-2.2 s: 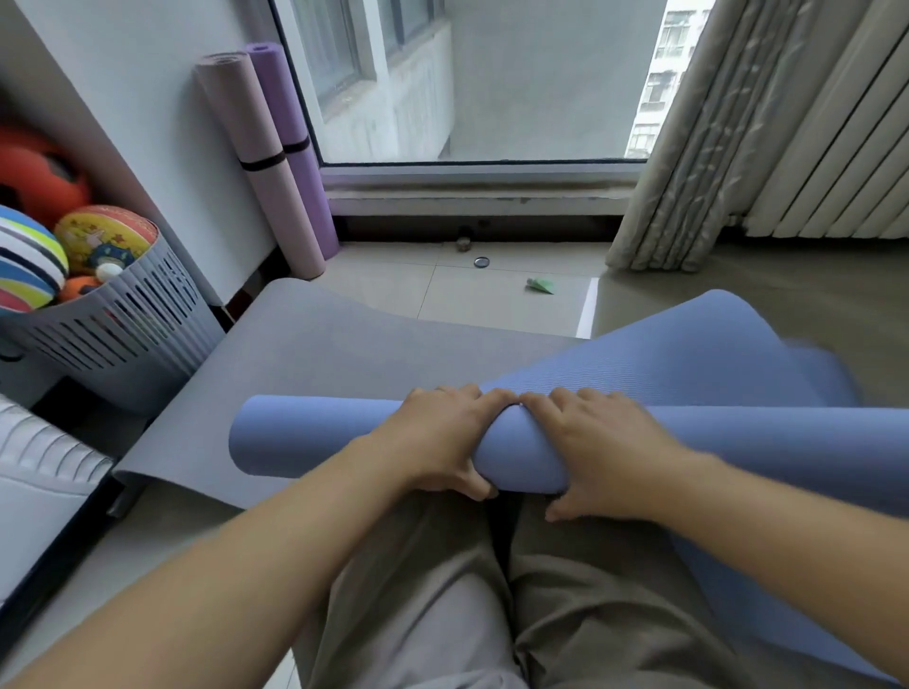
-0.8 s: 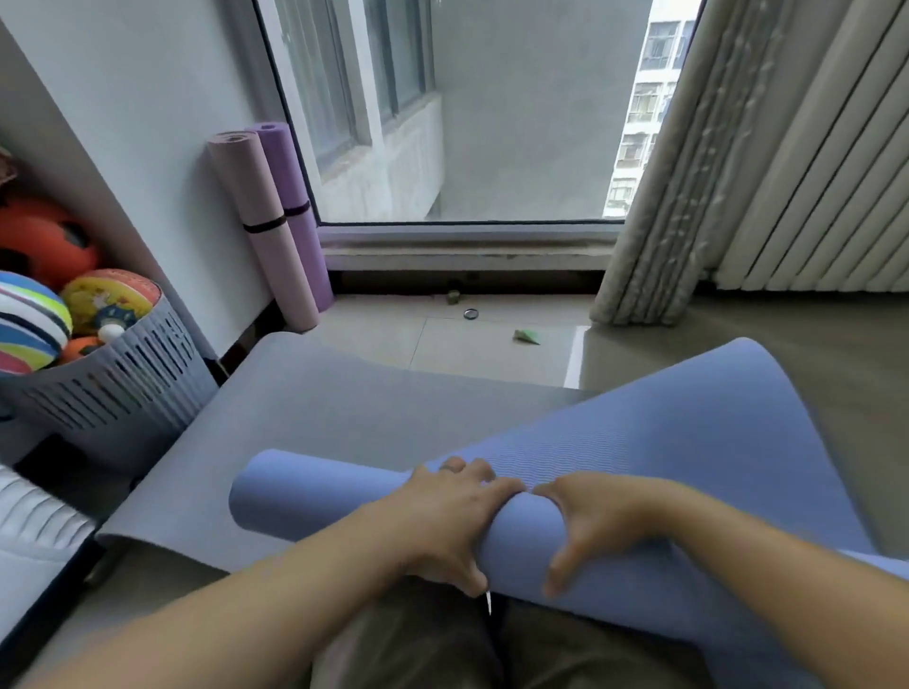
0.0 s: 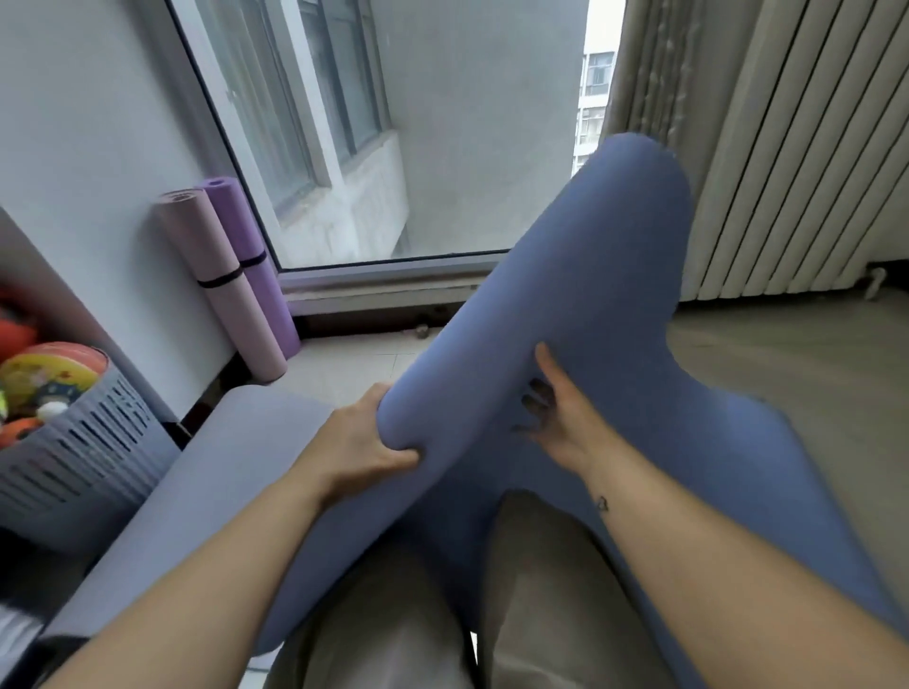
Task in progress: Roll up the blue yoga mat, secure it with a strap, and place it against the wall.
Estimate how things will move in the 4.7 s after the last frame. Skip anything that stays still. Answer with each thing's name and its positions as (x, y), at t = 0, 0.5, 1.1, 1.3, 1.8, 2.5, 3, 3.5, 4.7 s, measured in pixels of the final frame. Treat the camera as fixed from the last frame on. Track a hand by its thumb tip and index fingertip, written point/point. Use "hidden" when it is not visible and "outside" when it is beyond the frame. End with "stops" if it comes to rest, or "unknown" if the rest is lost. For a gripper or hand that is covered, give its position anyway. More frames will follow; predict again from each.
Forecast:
blue yoga mat: (476, 362) (298, 319) (155, 156) outside (355, 374) (467, 544) (464, 589) (463, 506) (491, 491)
left hand: (418, 452)/(412, 397) (294, 424)/(281, 373) (185, 285)/(110, 224) (92, 161)/outside (312, 443)/(302, 394) (425, 583)/(448, 513) (413, 632)/(443, 537) (403, 546)/(424, 450) (410, 541)/(450, 435)
right hand: (533, 336)/(519, 349) (291, 245)/(305, 242) (97, 13)/(138, 51) outside (401, 299)/(379, 333) (503, 594)/(475, 503) (495, 638)/(469, 552) (497, 547)/(462, 469) (532, 534)/(502, 449)

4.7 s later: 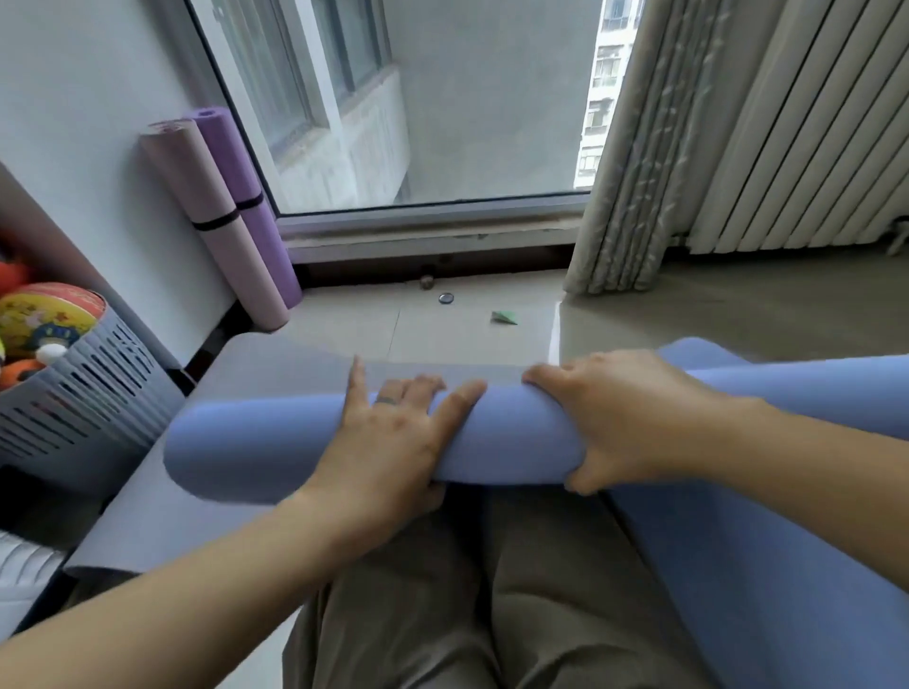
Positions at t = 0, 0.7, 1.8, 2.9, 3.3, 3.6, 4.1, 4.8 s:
blue yoga mat: (518, 433) (542, 508) (622, 474) (657, 594) (660, 565) (657, 488) (473, 328) (551, 596)
left hand: (432, 482)/(476, 376) (477, 547)/(522, 439) (535, 505)/(582, 409) (554, 594)/(616, 512) (567, 573)/(622, 478) (564, 492)/(620, 411) (390, 390)/(406, 269) (457, 646)/(517, 518)
right hand: (562, 476)/(530, 392) (561, 564)/(532, 456) (645, 548)/(637, 444) (682, 685)/(653, 514) (692, 653)/(663, 488) (680, 539)/(664, 433) (517, 344)/(473, 263) (587, 663)/(549, 570)

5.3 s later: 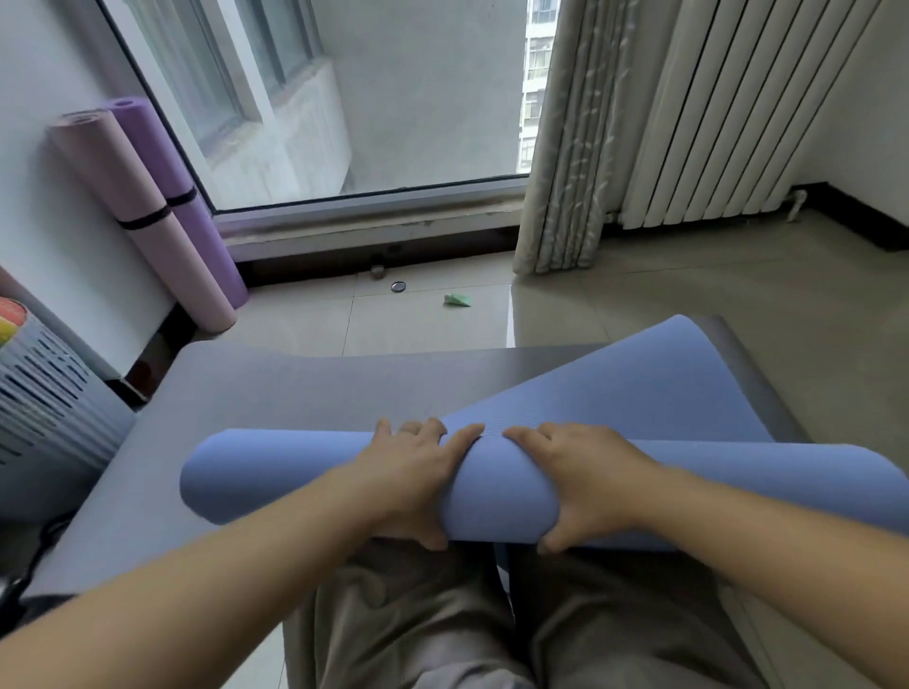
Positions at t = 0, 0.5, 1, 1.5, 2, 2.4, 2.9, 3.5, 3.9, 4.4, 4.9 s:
blue yoga mat: (511, 487) (504, 358) (518, 523) (523, 445) (527, 509) (525, 474) (523, 409) (525, 468) (523, 330) (496, 486) (491, 465)
left hand: (438, 534)/(477, 420) (418, 405)/(473, 288) (448, 567)/(504, 454) (464, 478)/(511, 372) (465, 559)/(520, 444) (467, 510)/(520, 398) (473, 446)/(525, 332) (477, 517)/(529, 399) (436, 380)/(502, 274) (434, 536)/(493, 411) (444, 501)/(477, 387)
right hand: (535, 543)/(500, 429) (538, 424)/(495, 301) (562, 594)/(510, 437) (547, 486)/(513, 403) (562, 553)/(509, 451) (545, 529)/(508, 422) (540, 460)/(510, 340) (548, 494)/(518, 434) (528, 368)/(515, 279) (519, 525)/(491, 454) (521, 515)/(491, 406)

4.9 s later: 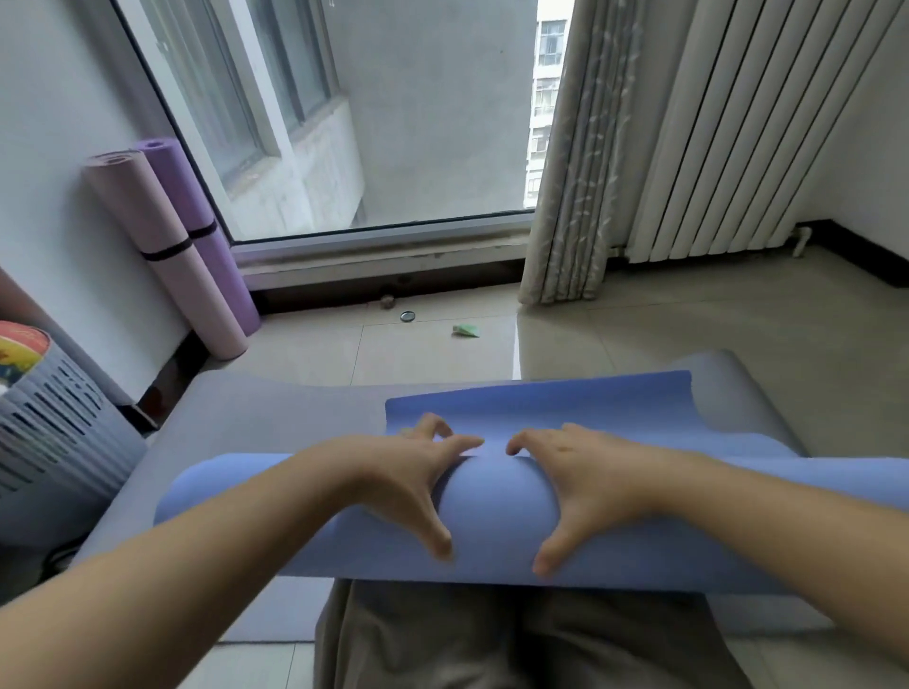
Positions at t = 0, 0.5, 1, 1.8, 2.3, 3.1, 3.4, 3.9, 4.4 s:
blue yoga mat: (500, 511) (513, 459) (509, 534) (520, 490) (524, 536) (534, 490) (531, 531) (522, 507) (520, 464)
left hand: (453, 549)/(486, 431) (448, 509)/(498, 368) (456, 586)/(508, 464) (457, 559)/(481, 434) (466, 610)/(496, 473) (498, 534)/(526, 424) (497, 569)/(526, 461) (492, 504)/(505, 434) (493, 515)/(502, 376)
right hand: (531, 566)/(500, 450) (552, 472)/(514, 409) (554, 617)/(515, 483) (545, 544)/(507, 424) (559, 600)/(509, 474) (580, 546)/(520, 428) (586, 591)/(522, 484) (558, 595)/(510, 437) (549, 521)/(506, 395)

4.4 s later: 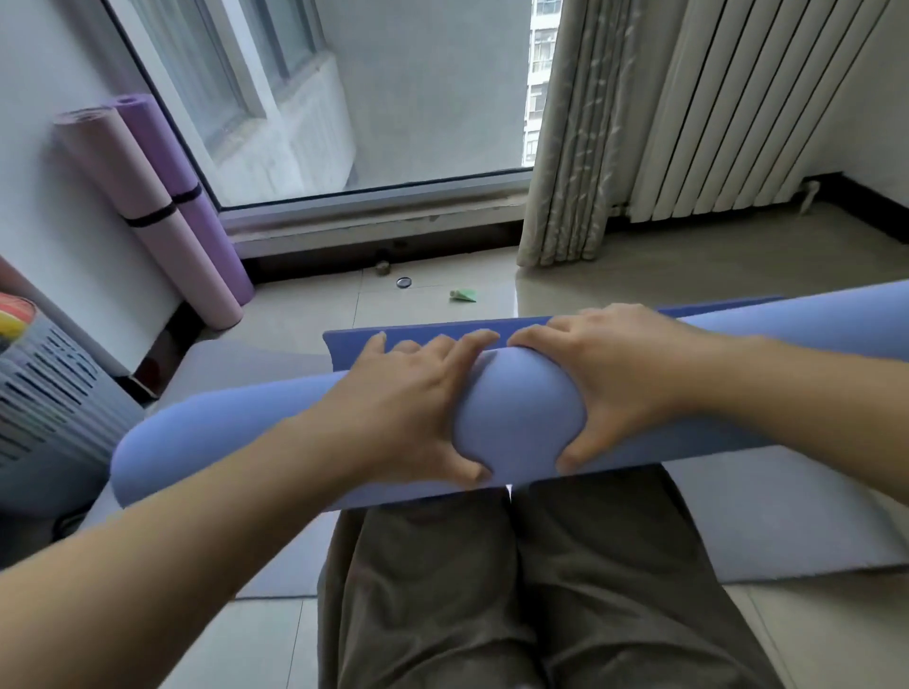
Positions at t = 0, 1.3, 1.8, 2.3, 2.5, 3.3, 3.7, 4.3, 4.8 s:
blue yoga mat: (518, 415) (524, 408) (523, 466) (527, 421) (524, 398) (558, 371) (562, 263) (507, 328) (506, 318)
left hand: (491, 465)/(499, 326) (484, 452)/(499, 340) (465, 520)/(491, 390) (488, 436)/(496, 365) (534, 439)/(500, 339) (548, 376)/(522, 328) (539, 224)/(531, 228) (457, 342)/(468, 317) (441, 223)/(458, 276)
right hand: (549, 470)/(504, 346) (554, 473)/(520, 348) (569, 534)/(538, 418) (557, 433)/(563, 381) (535, 421)/(540, 336) (704, 339)/(656, 373) (616, 228)/(620, 236) (522, 336)/(537, 289) (576, 192)/(526, 254)

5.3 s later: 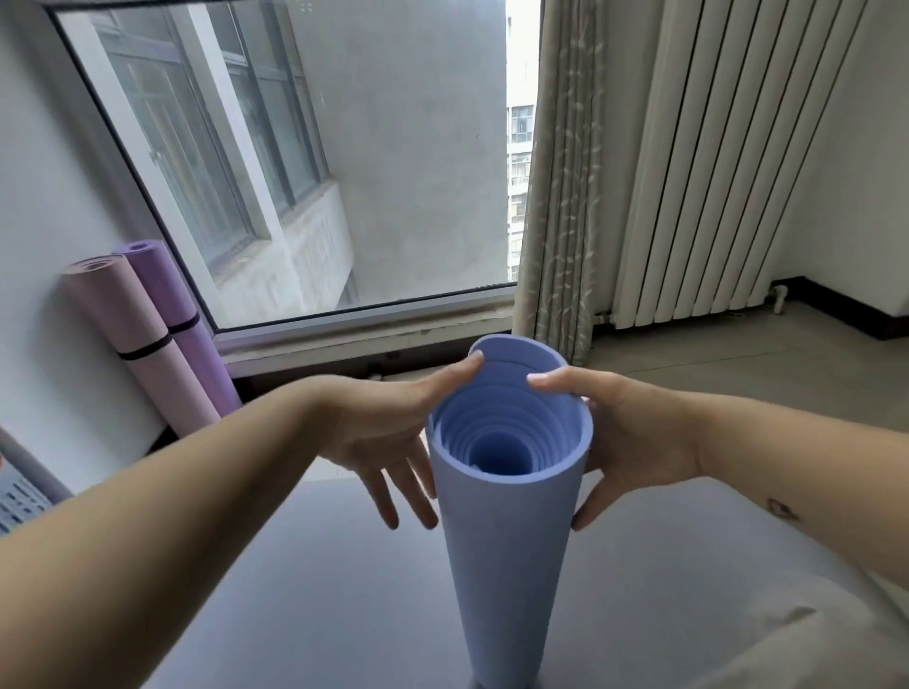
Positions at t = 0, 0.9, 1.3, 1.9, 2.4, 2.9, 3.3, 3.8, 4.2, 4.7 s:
blue yoga mat: (507, 526) (507, 519) (513, 551) (513, 545) (504, 530) (511, 582) (503, 562) (520, 590) (514, 570) (521, 623)
left hand: (482, 356)/(481, 453) (474, 446)/(469, 447) (502, 477)/(482, 468) (510, 476)/(482, 478) (505, 448)/(490, 479) (494, 505)/(500, 464) (492, 476)/(480, 458) (538, 524)/(507, 412) (525, 509)/(510, 406) (562, 590)/(521, 502)
right hand: (529, 399)/(506, 428) (520, 405)/(511, 414) (519, 460)/(515, 438) (508, 475)/(507, 456) (504, 451)/(482, 464) (508, 517)/(484, 472) (500, 490)/(488, 464) (515, 511)/(501, 480) (512, 495)/(496, 485) (514, 489)/(504, 475)

